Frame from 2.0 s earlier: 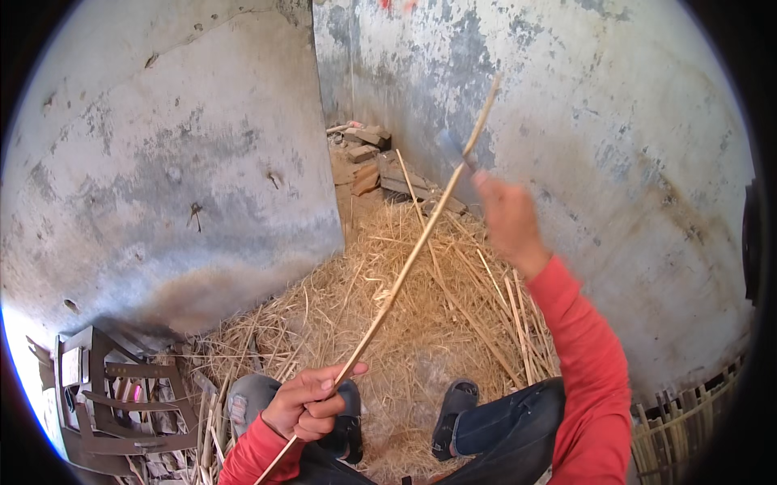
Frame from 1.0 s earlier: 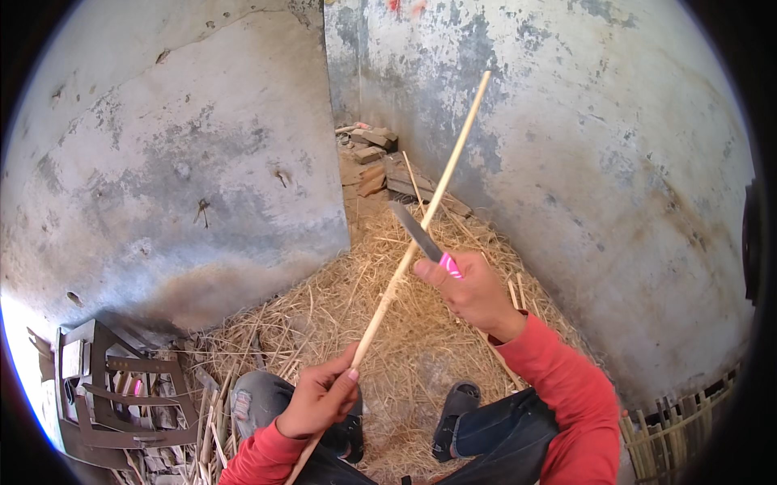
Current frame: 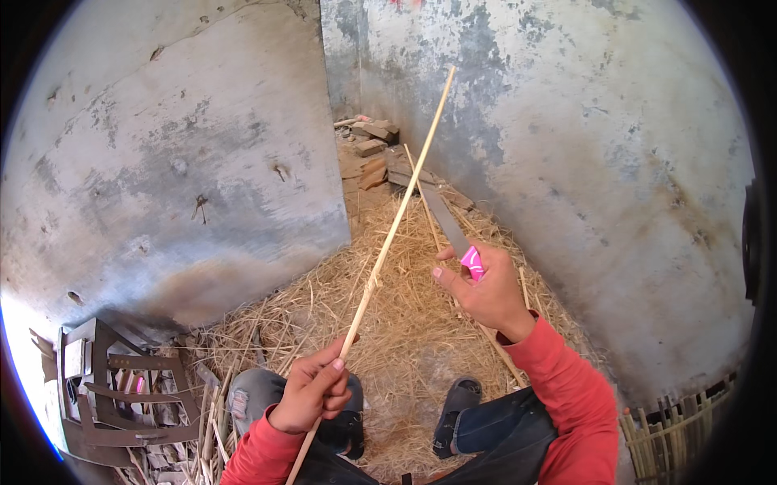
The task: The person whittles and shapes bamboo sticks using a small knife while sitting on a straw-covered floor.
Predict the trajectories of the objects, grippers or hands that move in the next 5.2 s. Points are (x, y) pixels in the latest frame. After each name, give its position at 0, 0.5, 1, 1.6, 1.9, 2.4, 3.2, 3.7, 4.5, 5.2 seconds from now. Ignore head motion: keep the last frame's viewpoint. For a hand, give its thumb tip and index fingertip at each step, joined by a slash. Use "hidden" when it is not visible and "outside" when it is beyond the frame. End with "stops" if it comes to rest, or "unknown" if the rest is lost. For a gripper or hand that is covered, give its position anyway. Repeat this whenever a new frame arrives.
long bamboo strip: (376, 273) (410, 276) (354, 276) (400, 289) (401, 287) (395, 291) (411, 274) (372, 266) (400, 276) (442, 338)
pink-handled knife: (463, 247) (413, 288) (415, 293) (409, 273) (416, 261) (420, 243) (431, 270) (400, 321) (404, 295) (450, 371)
left hand: (341, 362)/(354, 336) (363, 375)/(366, 345) (334, 354)/(338, 327) (356, 374)/(372, 347) (356, 374)/(374, 351) (348, 371)/(371, 352) (363, 371)/(381, 353) (352, 362)/(346, 335) (367, 373)/(363, 340) (394, 441)/(392, 410)
right hand: (436, 271)/(443, 269) (407, 300)/(412, 300) (408, 315)/(420, 310) (424, 273)/(436, 294) (428, 269)/(437, 297) (430, 250)/(438, 274) (409, 282)/(419, 302) (396, 337)/(405, 333) (396, 304)/(399, 301) (421, 385)/(426, 389)

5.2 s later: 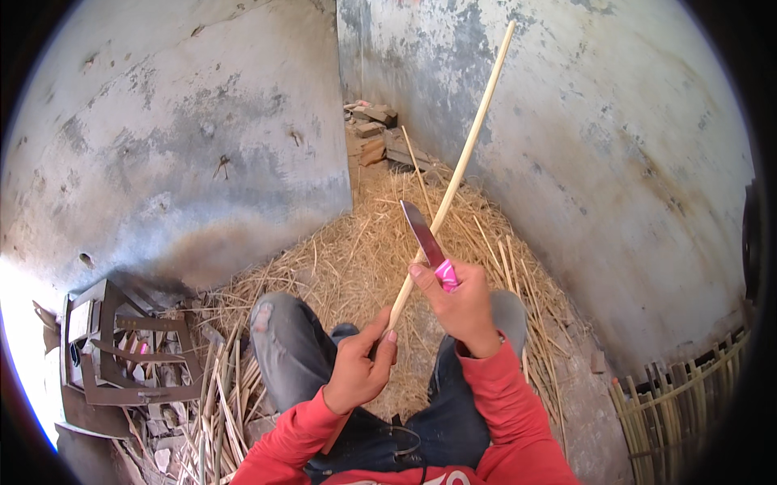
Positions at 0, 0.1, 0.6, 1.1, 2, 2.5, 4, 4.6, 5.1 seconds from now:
long bamboo strip: (430, 236) (436, 242) (449, 214) (391, 340) (373, 336) (390, 344) (398, 325) (337, 343) (432, 336)
pink-handled knife: (437, 259) (440, 287) (492, 284) (471, 293) (384, 331) (400, 334) (474, 231) (586, 233) (514, 316)
left hand: (394, 339)/(391, 310) (396, 351)/(393, 319) (410, 355)/(405, 289) (343, 375)/(332, 379) (358, 370)/(356, 381) (371, 375)/(369, 385) (386, 350)/(382, 366) (304, 415)/(307, 433) (389, 384)/(395, 395)
right hand: (415, 269)/(419, 279) (412, 297)/(413, 307) (469, 305)/(465, 301) (461, 305)/(462, 288) (380, 335)/(398, 343) (396, 340)/(417, 345) (475, 234)/(486, 243) (584, 223)/(582, 239) (504, 306)/(504, 319)

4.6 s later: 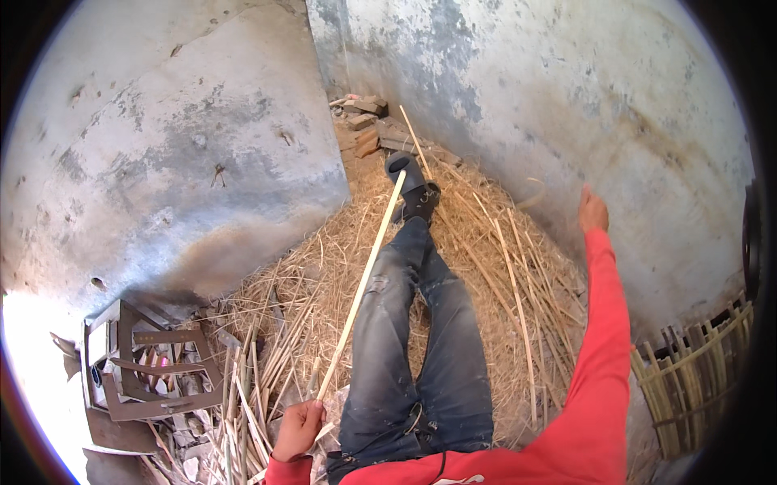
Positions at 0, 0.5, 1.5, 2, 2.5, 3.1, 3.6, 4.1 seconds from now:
long bamboo strip: (346, 330) (437, 313) (419, 323) (416, 329) (420, 314) (421, 314) (412, 320) (412, 321)
pink-handled knife: (588, 198) (518, 286) (454, 271) (533, 209) (443, 300) (443, 298) (522, 219) (431, 310)
left hand: (319, 403)/(323, 422) (398, 365)/(406, 376) (402, 351)/(401, 371) (380, 379)/(382, 400) (403, 344)/(398, 353) (404, 344)/(397, 355) (391, 362)/(387, 370) (394, 356)/(388, 365)
right hand: (585, 188)/(585, 205) (507, 277)/(509, 291) (450, 277)/(473, 281) (526, 196)/(528, 213) (441, 307)/(464, 314) (438, 305)/(461, 310) (516, 212)/(523, 228) (429, 316)/(451, 319)

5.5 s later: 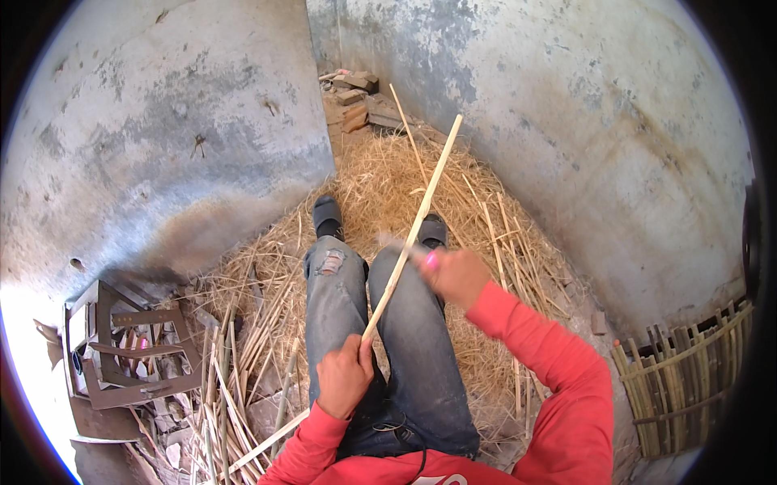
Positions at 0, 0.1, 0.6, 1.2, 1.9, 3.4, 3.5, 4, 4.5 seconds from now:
long bamboo strip: (381, 306) (387, 299) (384, 310) (391, 330) (405, 309) (411, 306) (413, 308) (403, 328) (404, 338)
pink-handled knife: (420, 256) (448, 225) (411, 273) (527, 187) (419, 298) (425, 299) (425, 305) (449, 240) (492, 214)
left hand: (367, 341)/(362, 351) (368, 343)/(362, 353) (364, 350)/(359, 362) (357, 396)/(353, 410) (395, 321)/(401, 331) (397, 332)/(407, 344) (400, 333)/(409, 345) (374, 386)/(378, 402) (360, 410)/(363, 428)
right hand: (425, 256)/(448, 262) (440, 235)/(461, 243) (408, 281)/(433, 284) (519, 176)/(523, 195) (412, 306)/(438, 309) (422, 308)/(443, 312) (422, 313)/(445, 319) (443, 242)/(456, 255) (491, 213)/(494, 233)

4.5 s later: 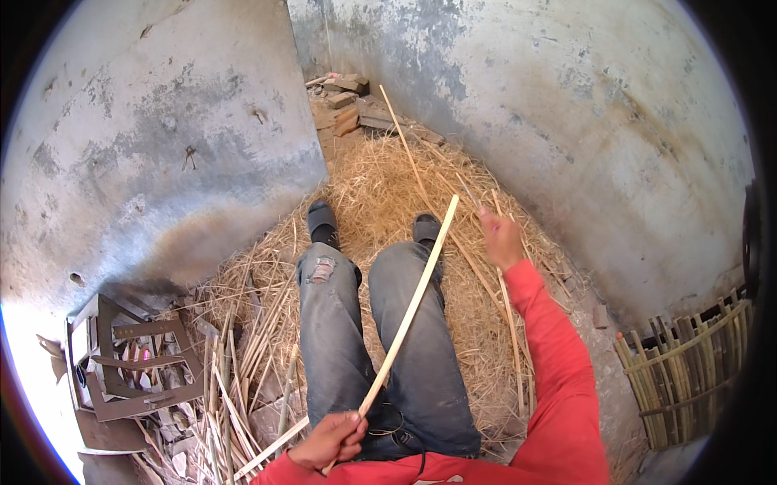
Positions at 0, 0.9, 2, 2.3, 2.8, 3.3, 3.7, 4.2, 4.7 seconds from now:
long bamboo strip: (397, 342) (384, 354) (389, 348) (392, 355) (405, 320) (390, 347) (390, 354) (401, 328) (386, 353)
pink-handled knife: (483, 212) (533, 205) (451, 252) (490, 216) (413, 332) (431, 267) (473, 205) (414, 331) (471, 215)
left hand: (356, 415)/(360, 433) (329, 438)/(325, 451) (345, 420)/(340, 438) (343, 436)/(339, 446) (391, 343)/(391, 363) (355, 410)/(350, 430) (341, 439)/(336, 452) (374, 372)/(370, 393) (329, 446)/(323, 456)
right hand: (481, 212)/(486, 231) (521, 194)/(523, 212) (445, 251)/(459, 271) (485, 209)/(489, 237) (407, 339)/(432, 344) (425, 271)/(445, 288) (466, 195)/(474, 224) (409, 336)/(433, 342) (465, 212)/(476, 236)

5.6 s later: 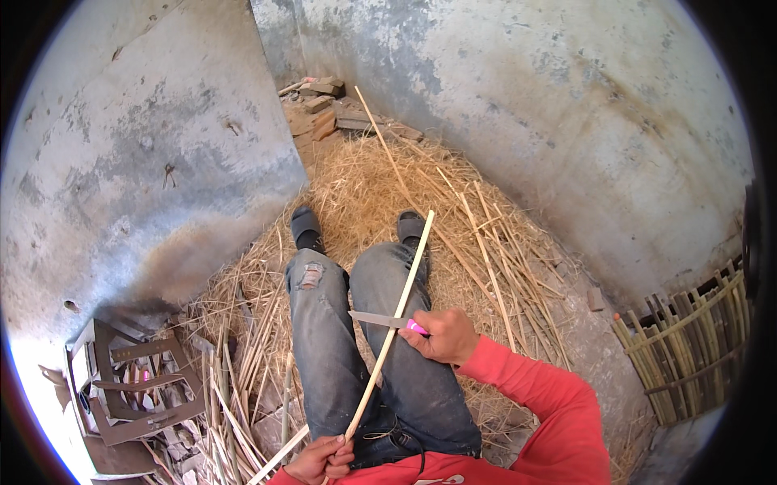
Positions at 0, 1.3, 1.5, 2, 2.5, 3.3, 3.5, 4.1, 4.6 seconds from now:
pink-handled knife: (403, 324) (409, 322) (447, 236) (415, 296) (427, 267) (450, 250) (434, 274) (450, 236) (421, 291)
left hand: (343, 436)/(339, 450) (342, 438)/(339, 455) (341, 442)/(336, 457) (334, 445)/(322, 458) (334, 445)/(328, 458) (338, 441)/(333, 456) (338, 442)/(334, 459) (338, 443)/(335, 460) (345, 442)/(348, 458)
right hand: (400, 334)/(422, 331) (408, 327)/(427, 322) (441, 239)/(453, 254) (411, 303)/(428, 300) (419, 273)/(443, 282) (444, 255)/(462, 272) (430, 277)/(451, 286) (445, 238)/(463, 252) (416, 298)/(449, 298)

